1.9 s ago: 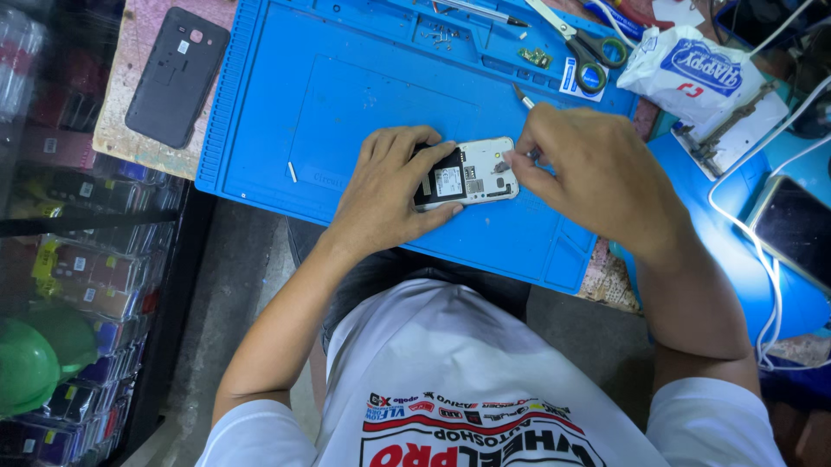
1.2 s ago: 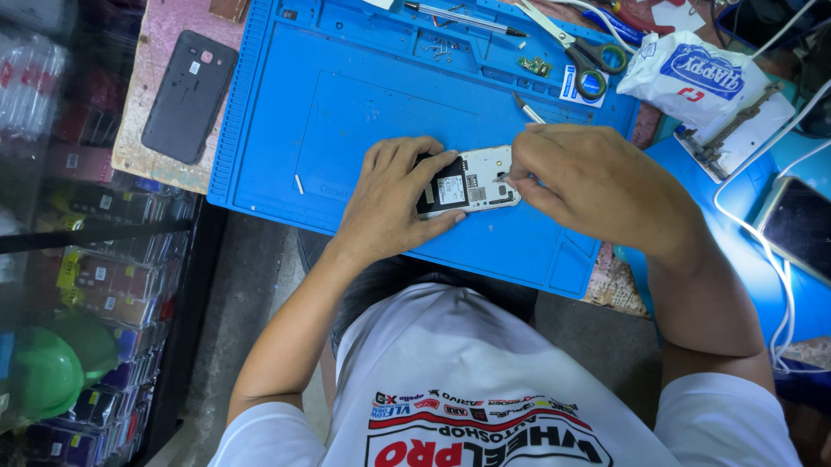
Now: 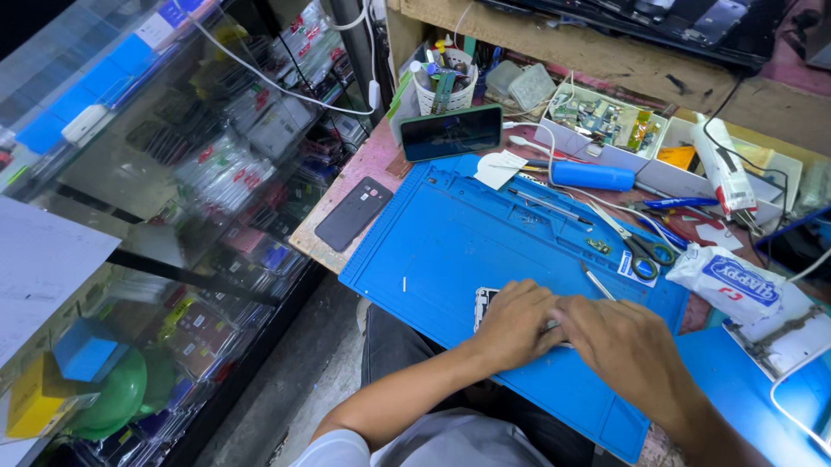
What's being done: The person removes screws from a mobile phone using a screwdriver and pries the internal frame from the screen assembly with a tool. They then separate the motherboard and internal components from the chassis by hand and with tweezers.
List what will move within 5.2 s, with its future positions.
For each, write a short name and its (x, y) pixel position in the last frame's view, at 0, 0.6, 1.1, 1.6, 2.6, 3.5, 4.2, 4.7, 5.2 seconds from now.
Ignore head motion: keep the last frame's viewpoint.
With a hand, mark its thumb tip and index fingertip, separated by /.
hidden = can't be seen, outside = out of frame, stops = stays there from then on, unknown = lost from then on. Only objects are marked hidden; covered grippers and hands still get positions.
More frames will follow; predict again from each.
white smartphone: (500, 311) (527, 326) (518, 325) (539, 320) (550, 301) (548, 300) (543, 283) stops
red-capped precision screwdriver: hidden hidden hidden (587, 324) (620, 309) (656, 291) (604, 294) (596, 299) (586, 297)
left hand: (566, 335)/(561, 320) (503, 290)/(496, 286) (497, 286)/(493, 285) (511, 278)/(510, 271) (523, 260)/(521, 254) (561, 240)/(578, 219) (533, 314)/(540, 257) stops
right hand: (560, 327)/(565, 310) (576, 337)/(569, 291) (572, 336)/(575, 319) (582, 309)/(575, 285) (597, 309)/(605, 275) (639, 285)/(669, 284) (590, 292)/(615, 294) (581, 299)/(602, 297) (572, 298)/(592, 293)

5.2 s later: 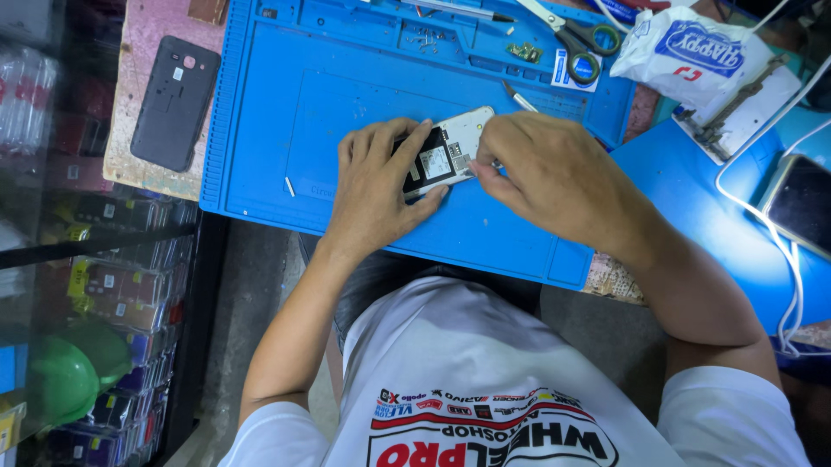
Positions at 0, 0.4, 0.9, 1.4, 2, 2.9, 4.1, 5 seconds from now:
white smartphone: (443, 156) (441, 125) (430, 125) (436, 125) (461, 145) (471, 145) (475, 150) (477, 150)
red-capped precision screwdriver: (491, 165) hidden hidden hidden hidden hidden (556, 142) (582, 152)
left hand: (444, 193)/(430, 123) (465, 190)/(467, 152) (471, 183)/(464, 167) (473, 179)/(471, 155) (473, 180)/(465, 122) (473, 185)/(471, 154) (474, 182)/(473, 175) (470, 74)/(479, 31)
right hand: (474, 171)/(497, 158) (461, 167)/(460, 145) (459, 173)/(459, 153) (468, 175)/(456, 145) (478, 167)/(471, 120) (483, 191)/(478, 163) (549, 154)/(561, 132) (575, 153)/(602, 148)

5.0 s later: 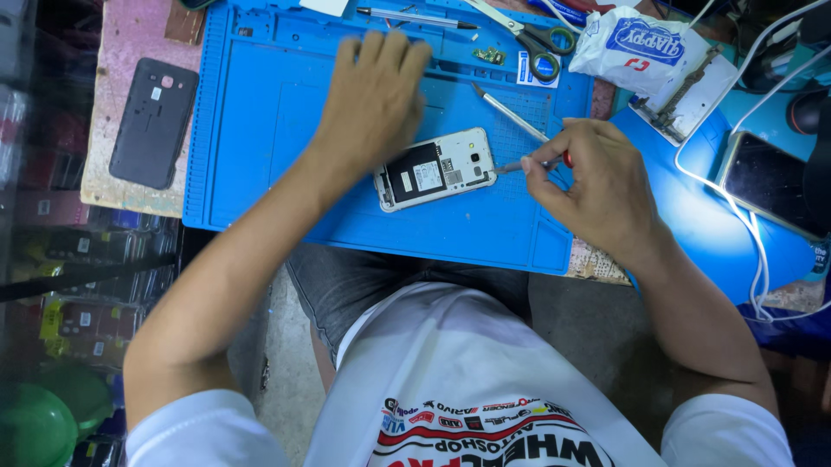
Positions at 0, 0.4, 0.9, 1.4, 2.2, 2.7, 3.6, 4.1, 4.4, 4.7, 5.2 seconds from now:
white smartphone: (435, 170) (444, 168) (412, 162) (408, 173) (417, 177) (468, 171) (430, 179) (449, 172) (443, 177) (392, 121) (437, 80)
red-capped precision screwdriver: (532, 163) (523, 171) hidden hidden (522, 177) (532, 179) (623, 193) (618, 198) (554, 108) (501, 106) (501, 106)
left hand: (417, 98)/(419, 58) (447, 200)/(438, 143) (492, 201)/(499, 168) (506, 185)/(500, 169) (522, 197)/(503, 172) (481, 201)/(470, 171) (502, 190)/(495, 184) (410, 77)/(413, 44) (408, 223)/(408, 144) (378, 126)/(369, 107) (432, 74)/(442, 51)
right hand: (526, 165)/(550, 158) (517, 179)/(539, 168) (506, 171)/(498, 148) (510, 159)/(504, 138) (515, 179)/(518, 163) (541, 186)/(537, 168) (623, 192)/(641, 187) (615, 205)/(629, 208) (546, 116)/(559, 111) (445, 172)/(439, 116) (508, 69)/(503, 23)

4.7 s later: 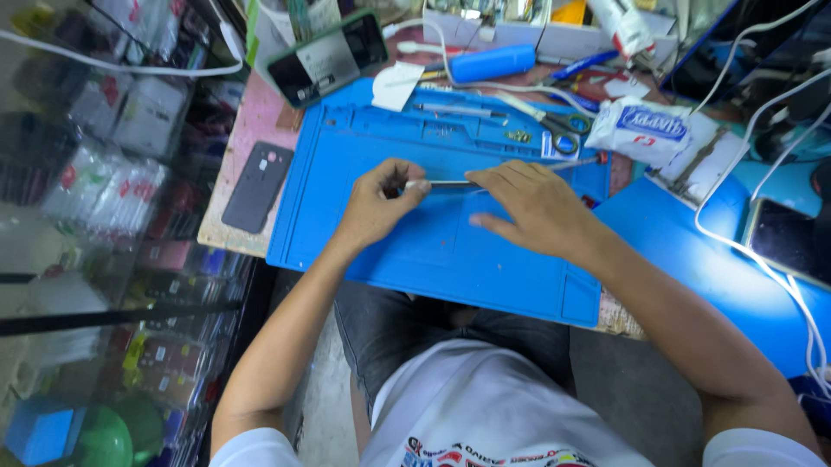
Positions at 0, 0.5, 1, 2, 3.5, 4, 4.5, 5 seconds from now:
white smartphone: (439, 184) (474, 152) (438, 150) (397, 237) (454, 238) (454, 238) (454, 238) (460, 247)
curved metal tweezers: hidden hidden hidden hidden (447, 104) (556, 176) (578, 245) (524, 244)
left hand: (427, 186)/(422, 173) (465, 145)/(476, 130) (424, 130)/(455, 122) (404, 214)/(428, 221) (364, 353)/(338, 342) (404, 141)/(372, 116) (431, 149)/(398, 112) (449, 275)/(445, 203)
right hand: (477, 221)/(472, 177) (526, 141)/(523, 110) (462, 203)/(465, 175) (538, 149)/(536, 141) (459, 101)/(468, 91) (573, 140)/(574, 132) (575, 256)/(568, 235) (512, 249)/(509, 237)

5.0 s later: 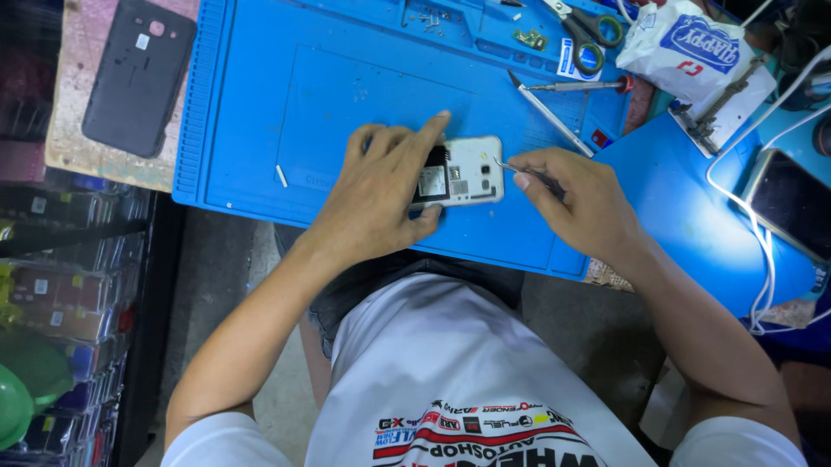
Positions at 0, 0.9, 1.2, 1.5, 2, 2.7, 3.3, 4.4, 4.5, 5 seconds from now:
white smartphone: (448, 173) (451, 177) (453, 175) (453, 172) (448, 176) (444, 148) (458, 42) (460, 30) stops
curved metal tweezers: (532, 174) (495, 161) (522, 147) (534, 137) (543, 122) (579, 120) (625, 117) stops
left hand: (434, 211)/(438, 112) (436, 214)/(442, 109) (438, 213)/(446, 112) (461, 172)/(459, 125) (442, 224)/(444, 133) (433, 167)/(425, 153) (430, 69)/(457, 30) (510, 40)/outside stops
right hand: (518, 180)/(513, 162) (509, 168)/(518, 160) (517, 158)/(522, 145) (523, 154)/(531, 134) (545, 135)/(542, 118) (525, 162)/(524, 126) (520, 62)/outside (494, 101)/(486, 73) (493, 100)/(488, 73) (483, 104)/(493, 68)

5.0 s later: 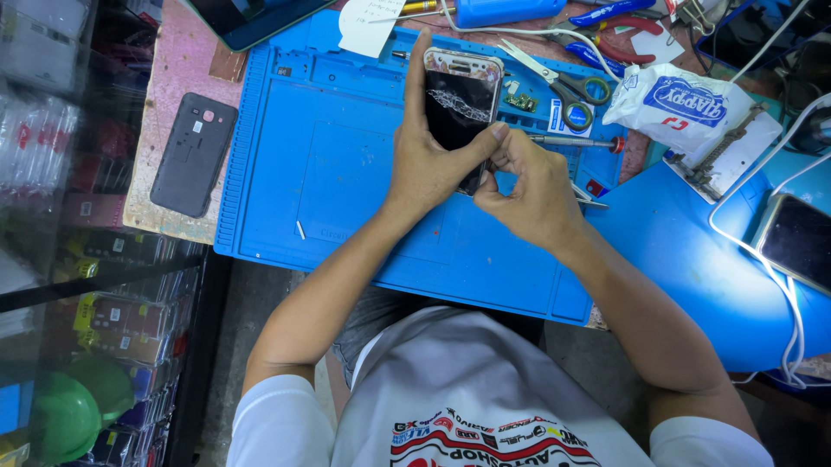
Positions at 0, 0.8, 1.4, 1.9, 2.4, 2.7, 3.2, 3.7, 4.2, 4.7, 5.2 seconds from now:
white smartphone: (461, 117) (430, 114) (449, 118) (456, 119) (452, 127) (449, 109) (381, 165) (389, 159) (399, 167) stops
silver craft knife: (579, 192) (579, 192) (579, 192) (579, 192) (579, 192) (579, 192) (579, 192) (552, 125) (500, 153) (493, 164) (493, 161)
left hand: (500, 132)/(422, 34) (385, 82)/(494, 62) (484, 120)/(434, 55) (495, 129)/(428, 54) (492, 136)/(442, 76) (488, 121)/(442, 81) (371, 162)/(360, 136) (358, 190)/(328, 114) (406, 206)/(408, 134) (409, 209)/(405, 140) (410, 207)/(406, 142)
right hand: (481, 177)/(488, 148) (528, 152)/(524, 131) (477, 178)/(470, 139) (481, 178)/(480, 157) (477, 185)/(481, 162) (482, 168)/(486, 145) (576, 109)/(573, 96) (540, 126)/(550, 117) (475, 159)/(481, 145) (476, 173)/(474, 160) (469, 163)/(470, 155)

